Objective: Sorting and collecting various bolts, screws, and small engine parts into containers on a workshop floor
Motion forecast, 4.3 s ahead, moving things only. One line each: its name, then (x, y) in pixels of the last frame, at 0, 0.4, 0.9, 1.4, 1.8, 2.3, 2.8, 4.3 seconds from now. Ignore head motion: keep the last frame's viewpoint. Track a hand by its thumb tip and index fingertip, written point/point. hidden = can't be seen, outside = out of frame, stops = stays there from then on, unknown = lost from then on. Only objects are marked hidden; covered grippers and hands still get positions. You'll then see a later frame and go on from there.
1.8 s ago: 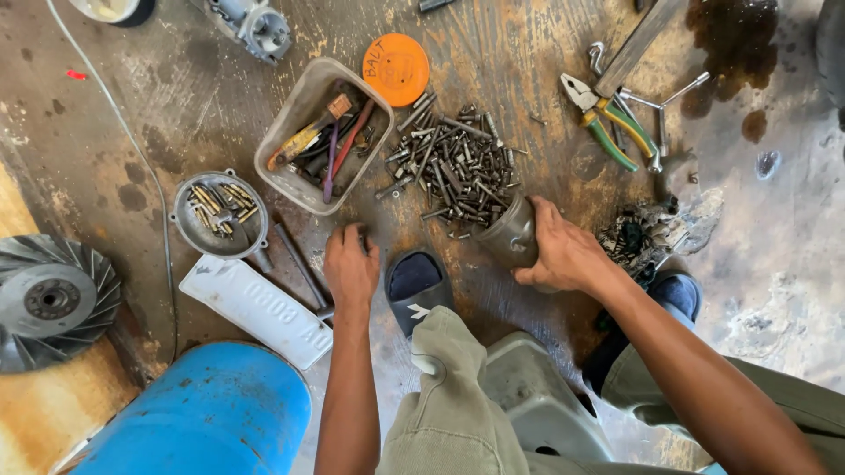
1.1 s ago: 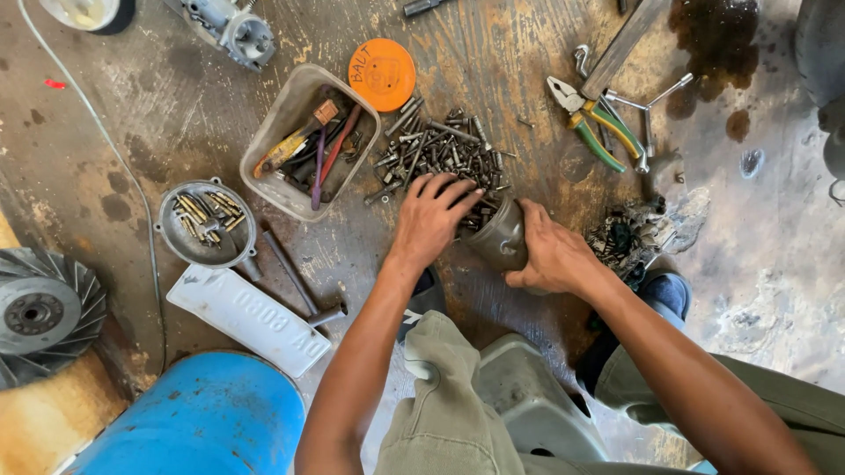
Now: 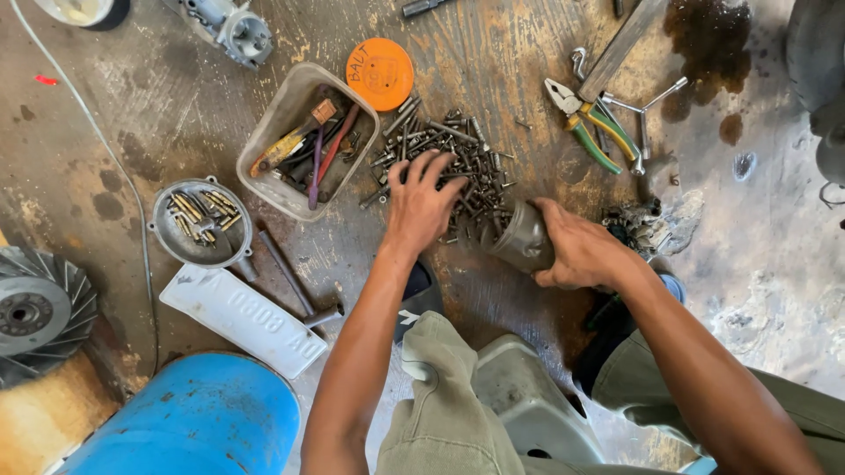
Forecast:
left hand: (456, 192)/(462, 178) (428, 185)/(443, 178) (451, 207)/(456, 189) (454, 209)/(461, 202) (436, 217)/(432, 202) (456, 215)/(445, 199) (453, 210)/(450, 197) (442, 206)/(439, 196)

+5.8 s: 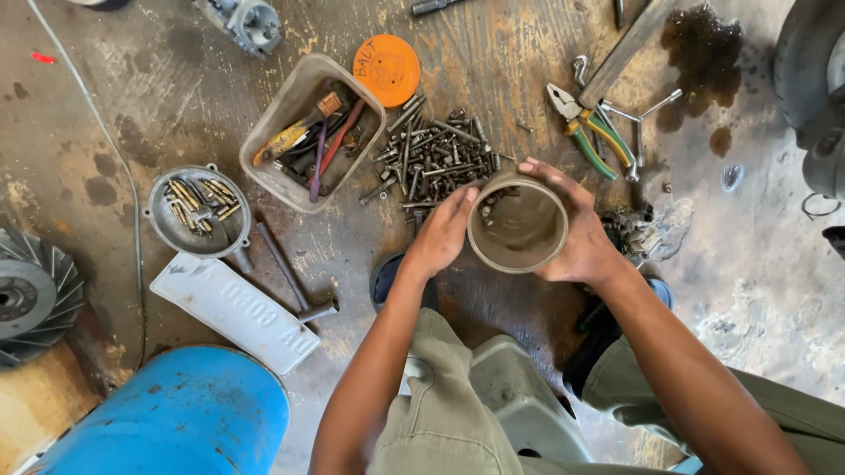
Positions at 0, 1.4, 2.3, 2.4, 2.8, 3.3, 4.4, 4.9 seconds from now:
clear round plastic jar: (516, 222) (559, 239) (561, 236) (560, 236) (563, 238) (566, 239) (642, 118) (557, 46)
left hand: (475, 189)/(486, 182) (478, 195)/(482, 176) (465, 184)/(466, 162) (465, 184)/(465, 161) (466, 187)/(467, 165) (470, 185)/(467, 162) (448, 190)/(439, 161) (454, 194)/(448, 158)
right hand: (508, 267)/(547, 179) (519, 282)/(562, 182) (490, 250)/(569, 185) (490, 250)/(566, 185) (493, 248)/(569, 188) (495, 250)/(571, 189) (555, 154)/(644, 97) (496, 100)/(579, 32)

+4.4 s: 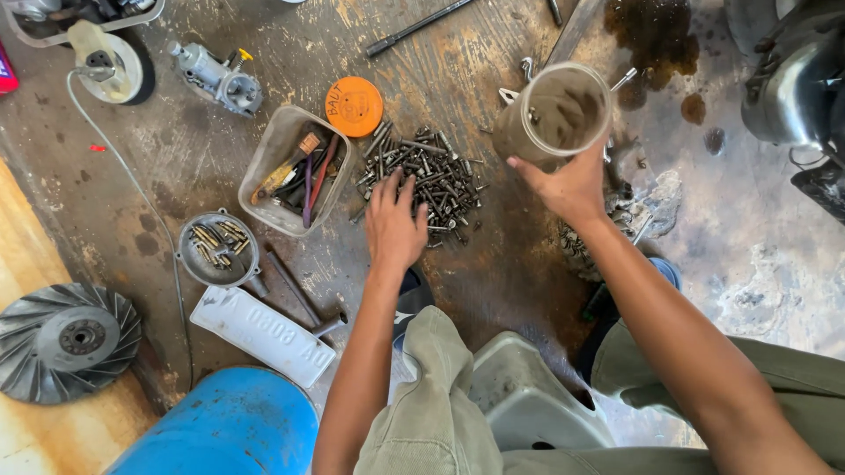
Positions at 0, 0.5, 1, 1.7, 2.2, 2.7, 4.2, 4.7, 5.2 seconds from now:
clear round plastic jar: (554, 117) (477, 59) (490, 69) stops
pile of dark bolts and screws: (429, 178) (429, 178) (411, 163) (409, 164) (416, 172) (420, 180) stops
left hand: (422, 205)/(411, 179) (430, 207)/(418, 175) (418, 203)/(414, 189) (407, 206)/(407, 198) (410, 206)/(408, 197) (409, 202)/(408, 198) (410, 222)/(391, 201) (412, 220)/(391, 205) (416, 217)/(397, 207)
right hand: (507, 157)/(582, 88) (449, 114)/(514, 35) (456, 186)/(458, 170) (446, 202)/(447, 183) (458, 190)/(461, 170) (471, 176)/(475, 158) (441, 209)/(436, 176) (453, 188)/(449, 162) (449, 196)/(447, 180)

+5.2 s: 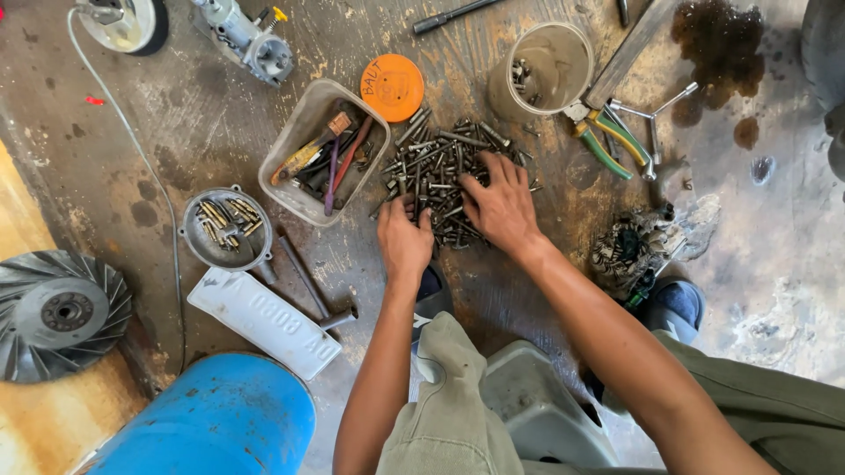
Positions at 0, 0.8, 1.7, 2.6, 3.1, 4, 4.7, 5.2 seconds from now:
dirty greasy rag: (634, 252) (634, 252) (634, 252) (634, 252) (634, 252) (638, 215) (577, 250) (544, 231)
left hand: (428, 212)/(409, 200) (412, 197)/(398, 186) (417, 196)/(399, 183) (413, 213)/(400, 202) (438, 226)/(418, 219) (562, 220)/(557, 230) (540, 219)/(572, 234) (512, 226)/(543, 250)
right hand: (464, 194)/(465, 177) (468, 186)/(477, 170) (494, 178)/(495, 167) (511, 189)/(509, 180) (559, 175)/(550, 166) (652, 190)/(650, 168) (577, 204)/(566, 222) (561, 186)/(547, 214)

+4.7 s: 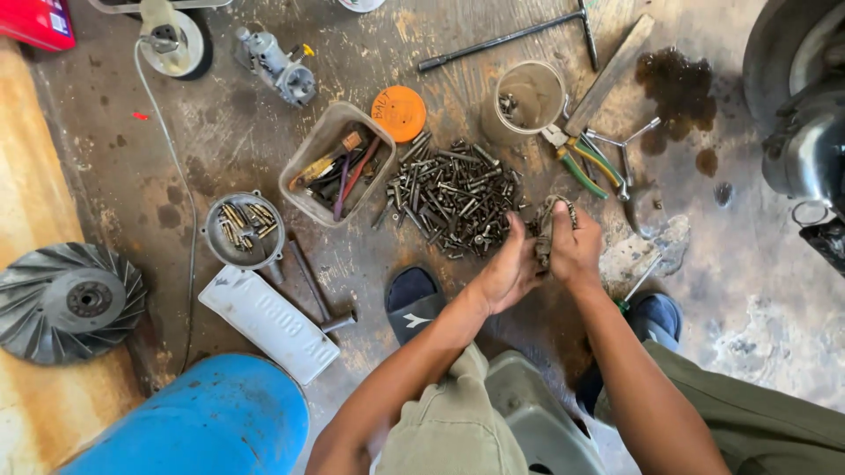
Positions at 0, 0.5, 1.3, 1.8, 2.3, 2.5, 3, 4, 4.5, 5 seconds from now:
dirty greasy rag: (551, 230) (526, 221) (401, 300) (238, 423) (111, 404) (36, 289) hidden hidden hidden hidden
left hand: (515, 198)/(554, 229) (500, 222)/(532, 250) (374, 200)/(400, 196) (177, 259)/(274, 219) (55, 264)/(174, 206) (12, 158)/(134, 135) unknown
right hand: (561, 208)/(553, 227) (546, 194)/(536, 221) (409, 259)/(407, 235) (313, 321)/(298, 257) (225, 296)/(212, 207) (179, 248)/(140, 118) unknown

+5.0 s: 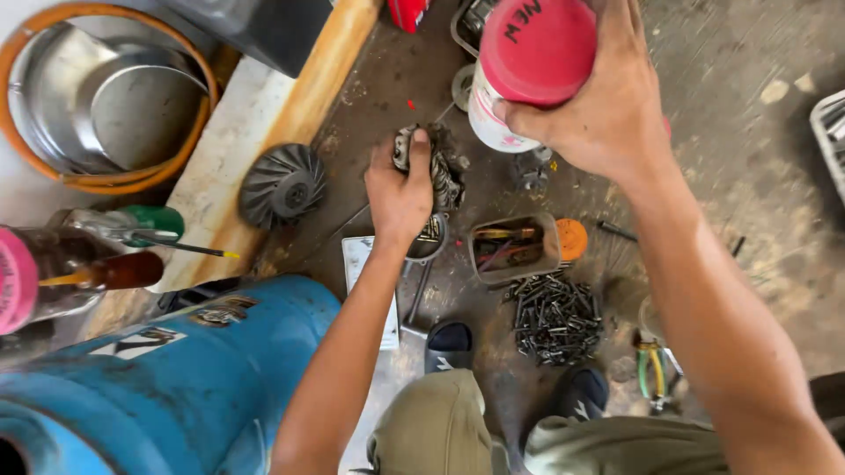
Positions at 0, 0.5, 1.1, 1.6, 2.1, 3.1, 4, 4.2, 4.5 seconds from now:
dirty greasy rag: (430, 169) (578, 326) (503, 405) (445, 418) (452, 398) (510, 335) (466, 392) (462, 389) (473, 380)
white jar with pink lid marked NEW: (531, 69) (651, 264) (549, 343) (455, 350) (460, 343) (531, 289) (477, 342) (466, 336) (495, 336)
rectangular plastic tub of tools: (514, 248) (514, 248) (519, 280) (522, 295) (524, 266) (536, 247) (559, 260) (562, 253) (562, 253)
silver carburetor: (531, 169) (531, 169) (531, 169) (531, 169) (531, 169) (549, 196) (544, 218) stops
pile of dark bolts and screws: (554, 317) (554, 317) (554, 317) (554, 317) (554, 317) (554, 317) (554, 317) (568, 371) (559, 369)
left hand: (421, 138)/(416, 147) (612, 357)/(597, 226) (539, 397)/(532, 313) (476, 404)/(449, 346) (476, 387)/(455, 338) (530, 323)/(513, 277) (487, 378)/(464, 330) (477, 376)/(455, 331) (497, 368)/(477, 321)
right hand: (514, 105)/outside (639, 307)/(719, 223) (547, 410)/(574, 309) (533, 324)/(527, 311) (527, 301)/(538, 290) (547, 206)/(564, 186) (579, 264)/(586, 264) (510, 354)/(506, 334) (529, 356)/(526, 353)

